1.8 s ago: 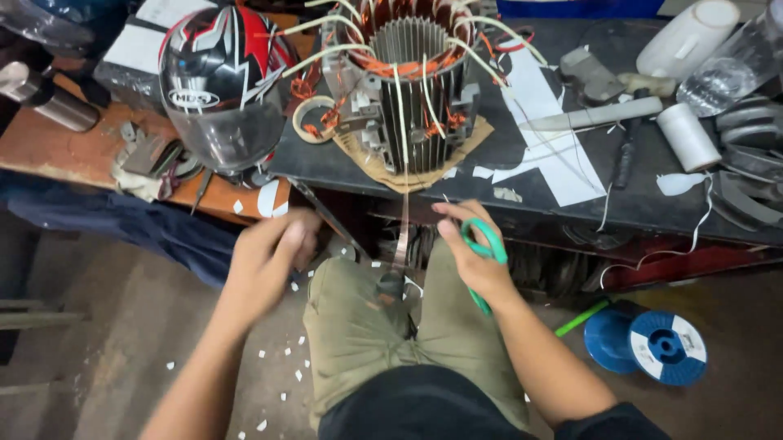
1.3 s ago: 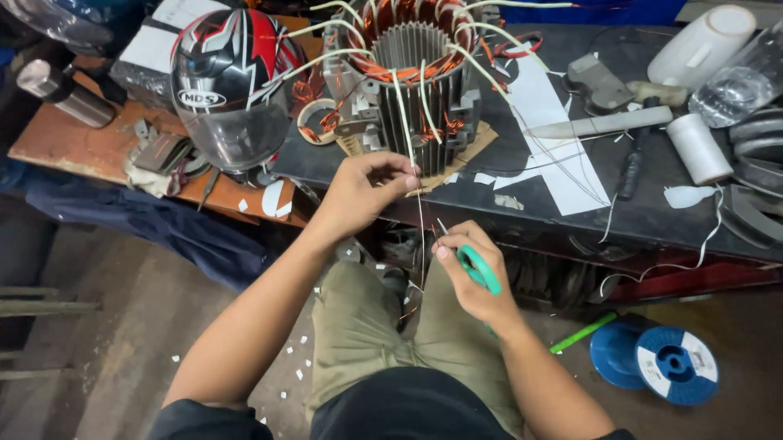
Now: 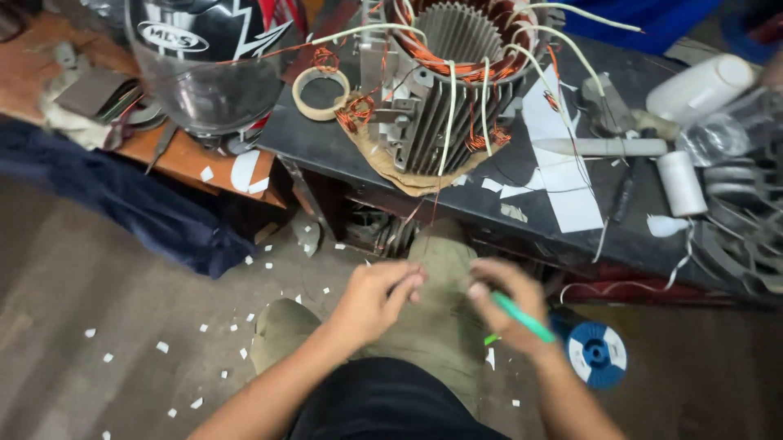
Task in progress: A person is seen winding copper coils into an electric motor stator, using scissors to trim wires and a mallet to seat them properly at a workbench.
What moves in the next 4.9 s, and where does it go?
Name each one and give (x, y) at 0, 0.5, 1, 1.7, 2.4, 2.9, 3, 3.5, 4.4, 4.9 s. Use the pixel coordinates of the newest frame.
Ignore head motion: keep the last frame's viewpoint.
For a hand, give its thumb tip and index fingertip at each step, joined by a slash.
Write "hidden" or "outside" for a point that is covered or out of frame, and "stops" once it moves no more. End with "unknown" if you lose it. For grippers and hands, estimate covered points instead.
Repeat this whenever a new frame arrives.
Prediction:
green-handled scissors: (511, 312) (468, 205) (465, 217) (467, 228) (458, 214) (461, 266) (464, 209) (459, 297) (432, 289) (453, 222)
copper lead wire with white sleeve: (437, 202) (419, 212) (409, 214) (421, 211) (412, 209) (406, 214) (401, 214) (406, 209) (390, 206) (387, 207)
left hand: (420, 278)/(421, 288) (388, 314)/(399, 311) (379, 318)/(383, 320) (388, 327)/(387, 317) (366, 317)/(374, 318) (365, 320)/(374, 319) (362, 313)/(371, 315) (358, 317)/(361, 319) (358, 316)/(370, 325) (360, 318)/(365, 329)
right hand: (474, 289)/(471, 277) (426, 181)/(425, 175) (426, 199)/(424, 191) (426, 238)/(424, 231) (424, 208)/(427, 199) (424, 251)/(425, 236) (427, 211)/(426, 202) (423, 278)/(432, 273) (406, 273)/(398, 261) (412, 215)/(418, 209)

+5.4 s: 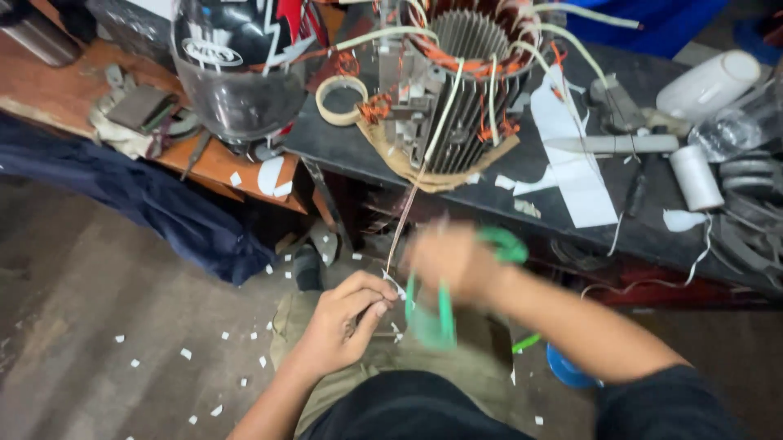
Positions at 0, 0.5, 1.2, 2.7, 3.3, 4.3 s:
green-handled scissors: (450, 281) (468, 236) (474, 399) (535, 285) (457, 244) (451, 266)
left hand: (383, 304)/(392, 312) (381, 310)/(389, 316) (378, 299)/(390, 296) (401, 322)/(398, 317) (372, 302)/(367, 299) (376, 314)/(372, 300)
right hand: (421, 257)/(419, 260) (441, 224)/(433, 224) (455, 393)/(448, 387) (481, 291)/(485, 276) (427, 230)/(437, 240) (444, 246)/(445, 244)

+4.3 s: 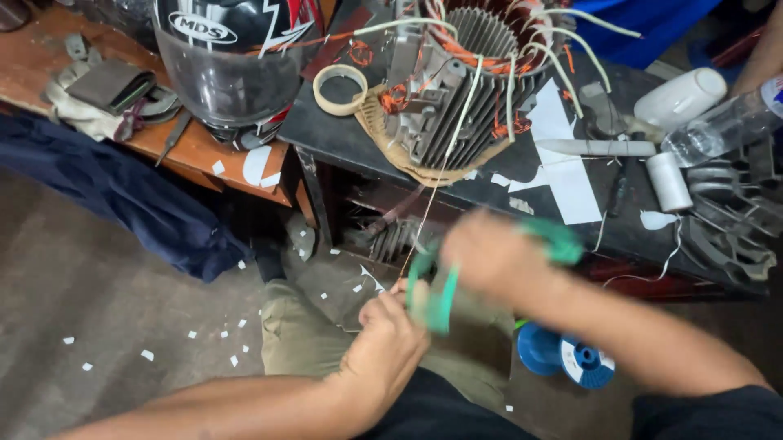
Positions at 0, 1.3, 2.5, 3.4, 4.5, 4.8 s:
green-handled scissors: (471, 263) (451, 205) (513, 251) (504, 253) (490, 242) (492, 242)
copper lead wire with white sleeve: (432, 199) (445, 184) (456, 199) (449, 198) stops
left hand: (397, 311)/(390, 297) (391, 283)/(391, 286) (445, 310)/(437, 316) (425, 302)/(425, 306) (408, 311)/(410, 319) (408, 308)/(410, 319)
right hand: (466, 243)/(464, 241) (443, 191)/(439, 164) (466, 226)/(480, 235) (479, 223)/(484, 235) (459, 218)/(467, 226) (460, 220)/(461, 231)

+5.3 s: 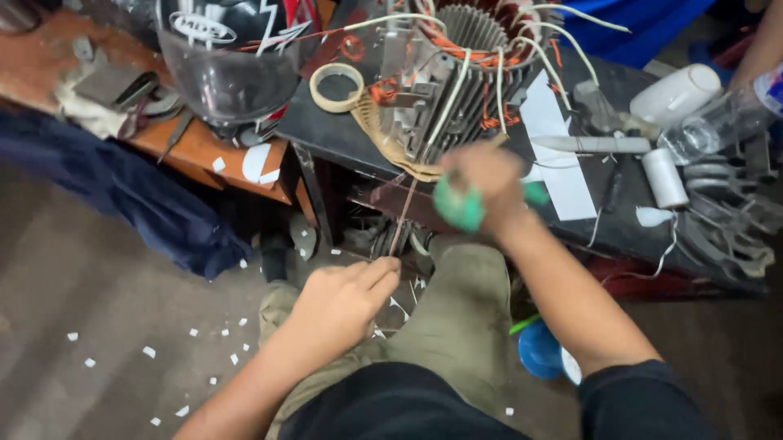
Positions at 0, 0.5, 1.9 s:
green-handled scissors: (475, 198) (446, 288) (462, 218)
left hand: (375, 306)/(394, 283) (367, 290)/(388, 284) (362, 281)/(365, 288)
right hand: (448, 180)/(450, 184) (426, 250)/(426, 250) (435, 195)/(434, 198)

